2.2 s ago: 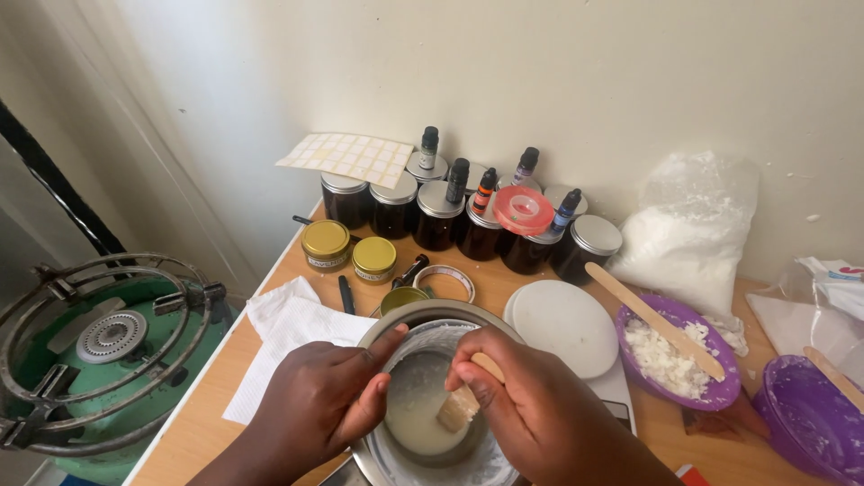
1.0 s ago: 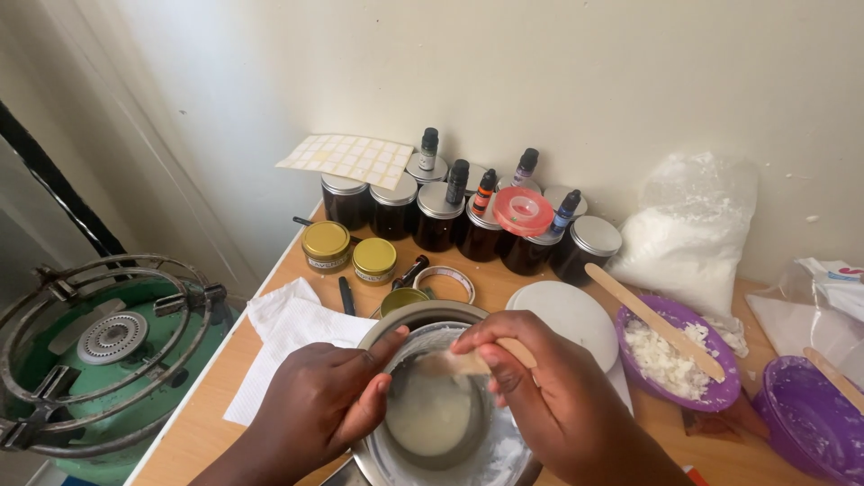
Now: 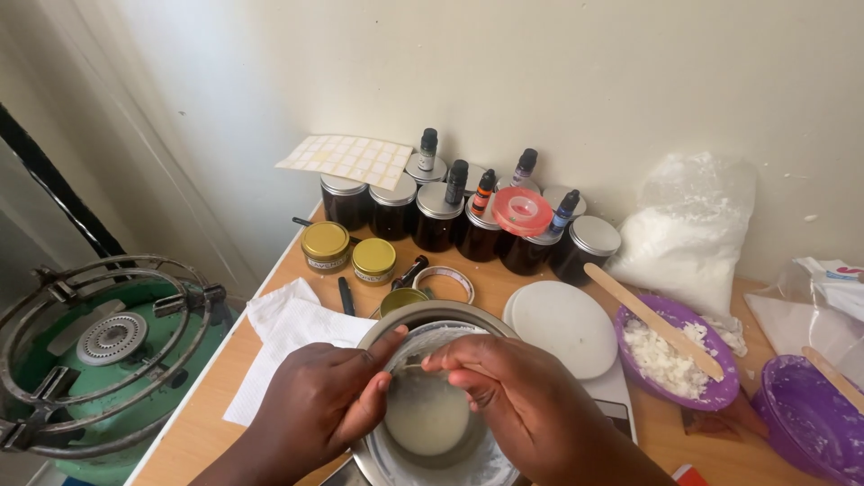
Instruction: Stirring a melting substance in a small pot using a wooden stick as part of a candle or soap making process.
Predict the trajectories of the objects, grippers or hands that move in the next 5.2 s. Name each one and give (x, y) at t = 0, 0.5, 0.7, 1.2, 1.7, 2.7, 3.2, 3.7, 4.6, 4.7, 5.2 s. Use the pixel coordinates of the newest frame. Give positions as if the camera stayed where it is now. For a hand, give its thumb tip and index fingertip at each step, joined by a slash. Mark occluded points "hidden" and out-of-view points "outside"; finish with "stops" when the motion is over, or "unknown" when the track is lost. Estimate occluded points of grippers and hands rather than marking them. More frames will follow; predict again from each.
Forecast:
wooden stirring stick: (429, 363) (471, 394) (461, 383) (411, 398) (463, 387) (458, 374) (455, 399) (440, 358) (432, 358) (458, 358) (496, 358)
left hand: (385, 380)/(404, 330) (386, 382)/(404, 332) (385, 380)/(404, 330) (384, 381)/(400, 330) (382, 381)/(403, 334) (385, 381)/(401, 331) (385, 381)/(401, 331) (381, 375)/(395, 329) (379, 371)/(395, 327) (380, 371)/(396, 328) (380, 356)/(390, 318)
right hand: (460, 378)/(437, 366) (465, 374)/(461, 378) (468, 377)/(457, 381) (442, 420)/(422, 404) (472, 392)/(464, 398) (487, 385)/(453, 361) (457, 382)/(447, 377) (476, 399)/(456, 394) (468, 382)/(440, 352) (480, 364)/(453, 351) (505, 333)/(488, 343)

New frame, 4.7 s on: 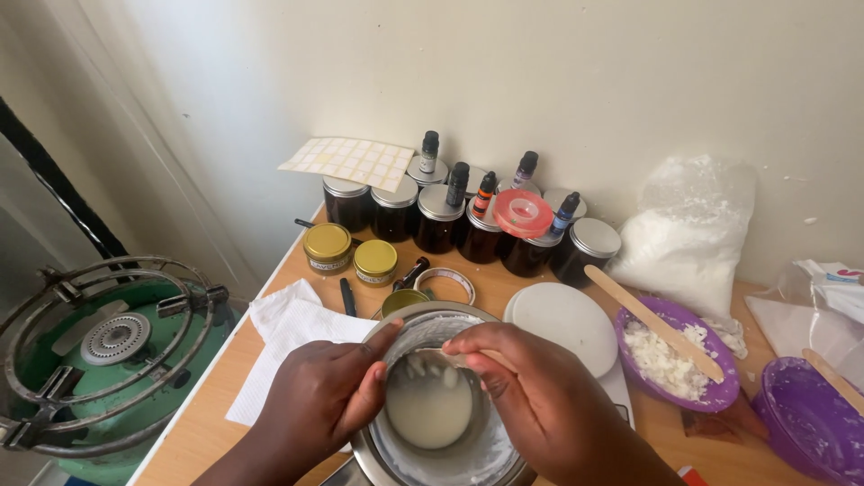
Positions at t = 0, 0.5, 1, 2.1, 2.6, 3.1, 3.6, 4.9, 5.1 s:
wooden stirring stick: (459, 356) (497, 356) (490, 362) (497, 356) (493, 357) (490, 357) (496, 350) (497, 341) (463, 355)
translucent plastic pouring jug: (444, 397) (443, 386) (440, 378) (441, 383) (439, 380) (439, 381) (441, 383) (442, 391) (443, 390)
left hand: (382, 370)/(397, 327) (382, 355)/(392, 318) (379, 343)/(388, 323) (387, 350)/(393, 327) (377, 338)/(393, 324) (378, 341)/(392, 325) (380, 342)/(391, 327) (383, 347)/(396, 332) (384, 348)/(399, 333)
right hand: (481, 362)/(454, 349) (505, 332)/(489, 342) (493, 335)/(486, 342) (506, 328)/(499, 334) (501, 332)/(492, 336) (502, 332)/(490, 335) (510, 326)/(497, 328) (522, 314)/(509, 311) (491, 330)/(472, 337)

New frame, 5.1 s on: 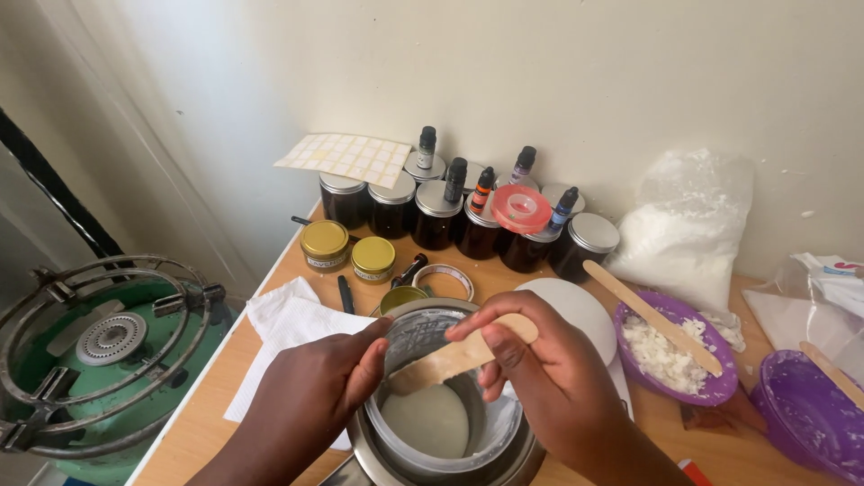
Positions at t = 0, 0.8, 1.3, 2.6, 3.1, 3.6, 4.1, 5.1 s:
wooden stirring stick: (463, 354) (481, 349) (453, 366) (476, 356) (488, 351) (539, 307) (616, 288) (554, 302)
left hand: (383, 347)/(398, 331) (382, 349)/(394, 332) (385, 354)/(394, 333) (393, 371)/(400, 325) (392, 371)/(399, 323) (394, 377)/(402, 325) (389, 369)/(401, 325) (394, 380)/(405, 326)
right hand: (491, 328)/(471, 336) (501, 330)/(479, 337) (462, 360)/(439, 356) (466, 356)/(452, 361) (509, 318)/(506, 295) (568, 271)/(565, 268) (666, 249)/(666, 245) (592, 253)/(588, 257)

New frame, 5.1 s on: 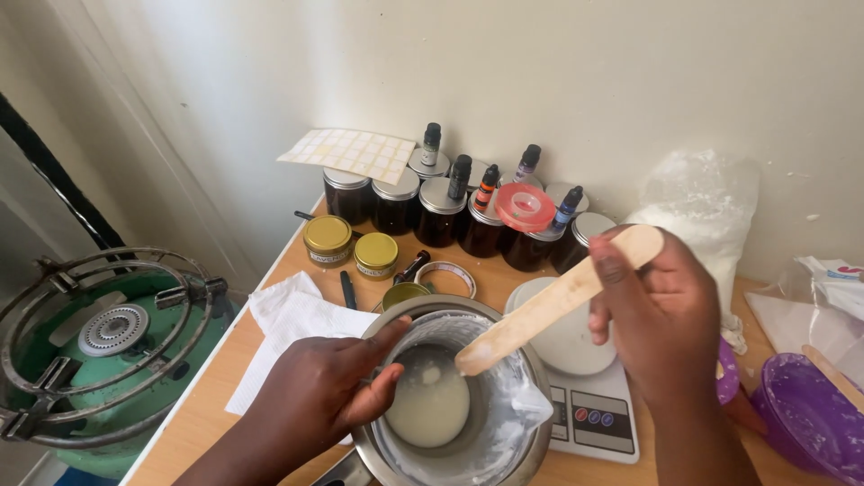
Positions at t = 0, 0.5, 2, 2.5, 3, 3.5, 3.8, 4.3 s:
wooden stirring stick: (559, 300) (647, 276) (608, 267) (525, 308) (625, 275) (613, 316) (585, 310) (571, 309)
translucent plastic pouring jug: (455, 396) (455, 397) (449, 385) (454, 387) (450, 388) stops
left hand: (397, 375)/(408, 322) (394, 375)/(405, 323) (389, 356)/(396, 314) (391, 360)/(401, 317) (391, 361)/(399, 316) (384, 350)/(389, 313) (386, 350)/(389, 315) (389, 356)/(394, 317)
right hand: (598, 251)/(594, 255) (720, 226)/(706, 231) (697, 228)/(683, 229) (576, 262)/(553, 254) (692, 241)/(691, 232) (665, 292)/(663, 281) (628, 290)/(625, 278) (628, 291)/(622, 279)

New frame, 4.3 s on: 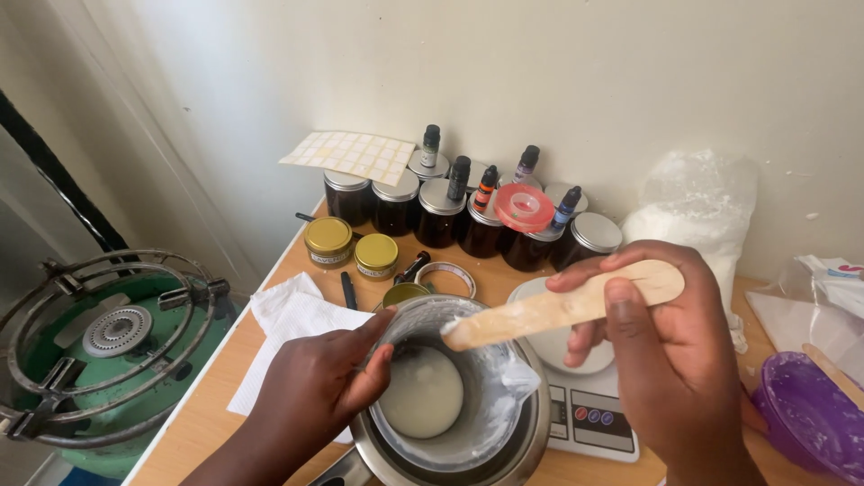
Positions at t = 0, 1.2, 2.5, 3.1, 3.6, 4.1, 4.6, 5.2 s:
wooden stirring stick: (563, 306) (549, 341) (554, 348) (556, 351) (567, 356) (561, 338) (579, 350) (554, 327)
right hand: (619, 289)/(614, 277) (578, 316)/(573, 303) (558, 341)/(579, 330) (560, 348)/(581, 329) (573, 347)/(604, 335) (571, 326)/(589, 317) (591, 339)/(617, 334) (561, 319)/(581, 306)

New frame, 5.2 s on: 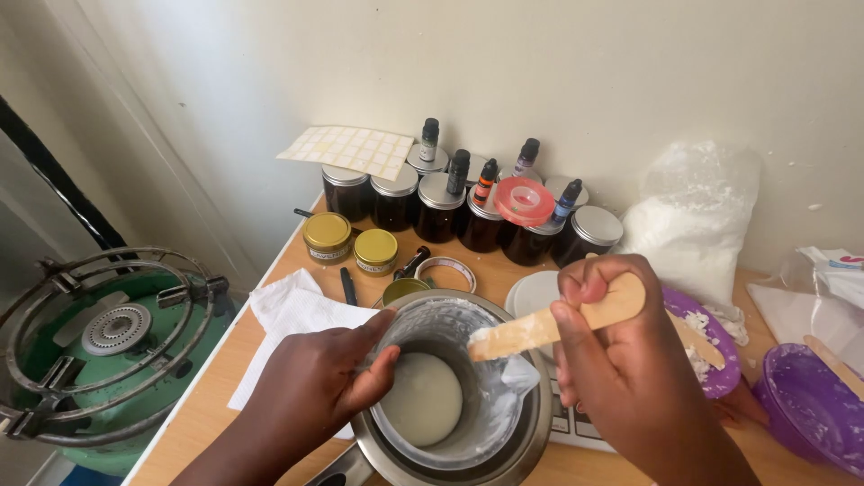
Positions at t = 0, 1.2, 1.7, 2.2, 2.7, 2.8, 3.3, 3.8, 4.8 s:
wooden stirring stick: (556, 321) (483, 290) (435, 306) (507, 283) (450, 280) (442, 281) (454, 280) (476, 285) (448, 289)
left hand: (392, 358)/(393, 321) (391, 356)/(397, 324) (389, 351)/(412, 332) (370, 326)/(400, 323) (379, 334)/(405, 323) (379, 333)/(409, 328) (373, 331)/(399, 319) (368, 328)/(400, 333) (367, 327)/(391, 324)
right hand: (563, 313)/(583, 300) (486, 273)/(488, 272) (440, 282)/(449, 296) (510, 265)/(512, 258) (449, 253)/(452, 257) (440, 252)/(446, 264) (461, 250)/(473, 245) (479, 263)/(473, 244) (454, 255)/(455, 257)

